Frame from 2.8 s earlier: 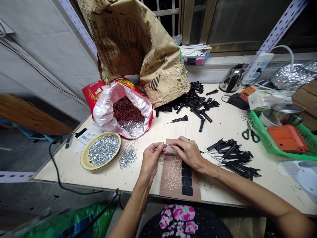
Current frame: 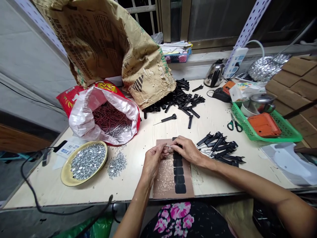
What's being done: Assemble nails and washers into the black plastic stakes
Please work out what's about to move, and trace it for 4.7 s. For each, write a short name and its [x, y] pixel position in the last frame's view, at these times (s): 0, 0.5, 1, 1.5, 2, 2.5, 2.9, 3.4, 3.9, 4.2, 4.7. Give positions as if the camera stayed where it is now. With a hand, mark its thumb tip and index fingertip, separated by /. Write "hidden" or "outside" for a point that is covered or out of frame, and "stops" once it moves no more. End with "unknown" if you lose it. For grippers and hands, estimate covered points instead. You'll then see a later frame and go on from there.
black plastic stake with nail: [177, 148] [205, 156] hidden hidden hidden hidden hidden hidden hidden hidden hidden
black plastic stake with nail: [168, 118] [168, 118] [168, 118] [168, 118] [168, 118] [167, 125] [168, 128] [171, 141] [175, 140] stops
left hand: [163, 145]/[165, 144] [166, 157]/[165, 144] [166, 156]/[165, 144] [166, 156]/[164, 144] [162, 157]/[160, 144] [136, 160]/[137, 155] [147, 152]/[150, 148] [150, 145]/[150, 145] [151, 142]/[151, 142] stops
right hand: [172, 146]/[172, 148] [182, 159]/[182, 162] unknown

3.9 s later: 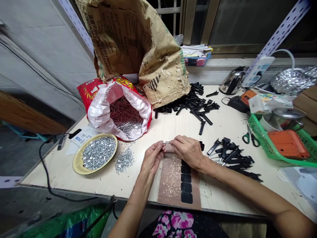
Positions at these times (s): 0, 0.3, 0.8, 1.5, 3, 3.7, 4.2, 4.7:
pile of assembled black stakes with nails: [235, 159] [235, 159] [235, 159] [235, 159] [235, 159] [232, 153] [235, 151] [246, 167]
left hand: [163, 143]/[163, 143] [164, 143]/[163, 142] [165, 144]/[165, 143] [171, 144]/[170, 145] [177, 160]/[175, 149] [175, 160]/[173, 147] stops
right hand: [173, 144]/[172, 145] [173, 144]/[172, 145] [172, 146]/[173, 147] [177, 146]/[176, 148] [196, 174]/[197, 176] [231, 169]/[212, 150] [217, 152]/[216, 153] [241, 137]/[237, 133]

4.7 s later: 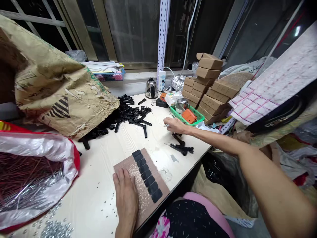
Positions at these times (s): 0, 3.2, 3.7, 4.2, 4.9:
bunch of black plastic stakes: hidden hidden [142, 126] [113, 149] [111, 154]
left hand: [134, 178]/[127, 167] [130, 177]/[125, 171] [137, 148]/[132, 144] [121, 143]/[122, 144] [119, 144]/[120, 143]
right hand: [170, 127]/[166, 126] [211, 156]/[216, 162] [142, 132]/[144, 132] [147, 126]/[146, 125] [132, 134]/[130, 134]

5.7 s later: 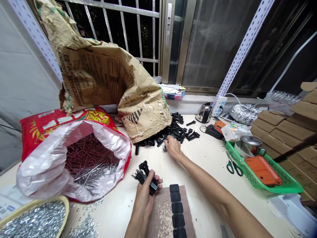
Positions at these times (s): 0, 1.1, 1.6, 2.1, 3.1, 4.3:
bunch of black plastic stakes: [147, 178] [154, 176] [126, 203] outside [99, 218] [74, 237]
left hand: [155, 171]/[154, 173] [159, 173]/[159, 169] [135, 197]/[136, 186] [99, 225]/[99, 215] [117, 214]/[108, 208] [95, 232]/[90, 226]
right hand: [165, 142]/[168, 142] [164, 172]/[161, 156] [137, 210]/[127, 185] unknown

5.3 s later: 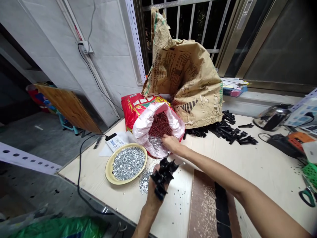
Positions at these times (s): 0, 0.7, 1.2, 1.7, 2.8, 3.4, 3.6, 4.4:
bunch of black plastic stakes: hidden [159, 161] [156, 165] [160, 167] [165, 162] [164, 159] [166, 161] [169, 153]
right hand: [165, 139]/[164, 141] [172, 140]/[173, 134] [170, 135]/[169, 135] unknown

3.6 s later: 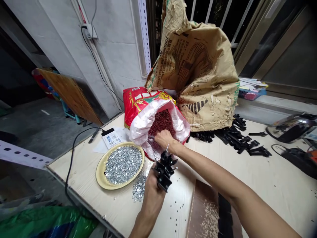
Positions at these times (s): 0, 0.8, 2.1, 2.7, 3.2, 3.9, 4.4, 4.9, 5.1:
bunch of black plastic stakes: [165, 171] [170, 161] [193, 161] [196, 159] [203, 159] [223, 167] [238, 169] [234, 170] [231, 169]
small bunch of black plastic stakes: hidden hidden hidden hidden hidden [199, 163] [193, 152] [183, 164] [187, 160]
left hand: [168, 176]/[168, 167] [182, 170]/[175, 169] [191, 157]/[185, 154] [204, 169]/[196, 160] [207, 169]/[202, 158] [212, 169]/[206, 154] [207, 160]/[201, 148] [199, 159]/[198, 167] [202, 161]/[201, 161]
right hand: [161, 138]/[159, 141] [187, 148]/[190, 140] [195, 158]/[191, 154] [197, 159]/[192, 156] [202, 163]/[200, 154] [219, 161]/[224, 150] [225, 164]/[232, 155] [225, 166]/[229, 157] [223, 166]/[227, 157]

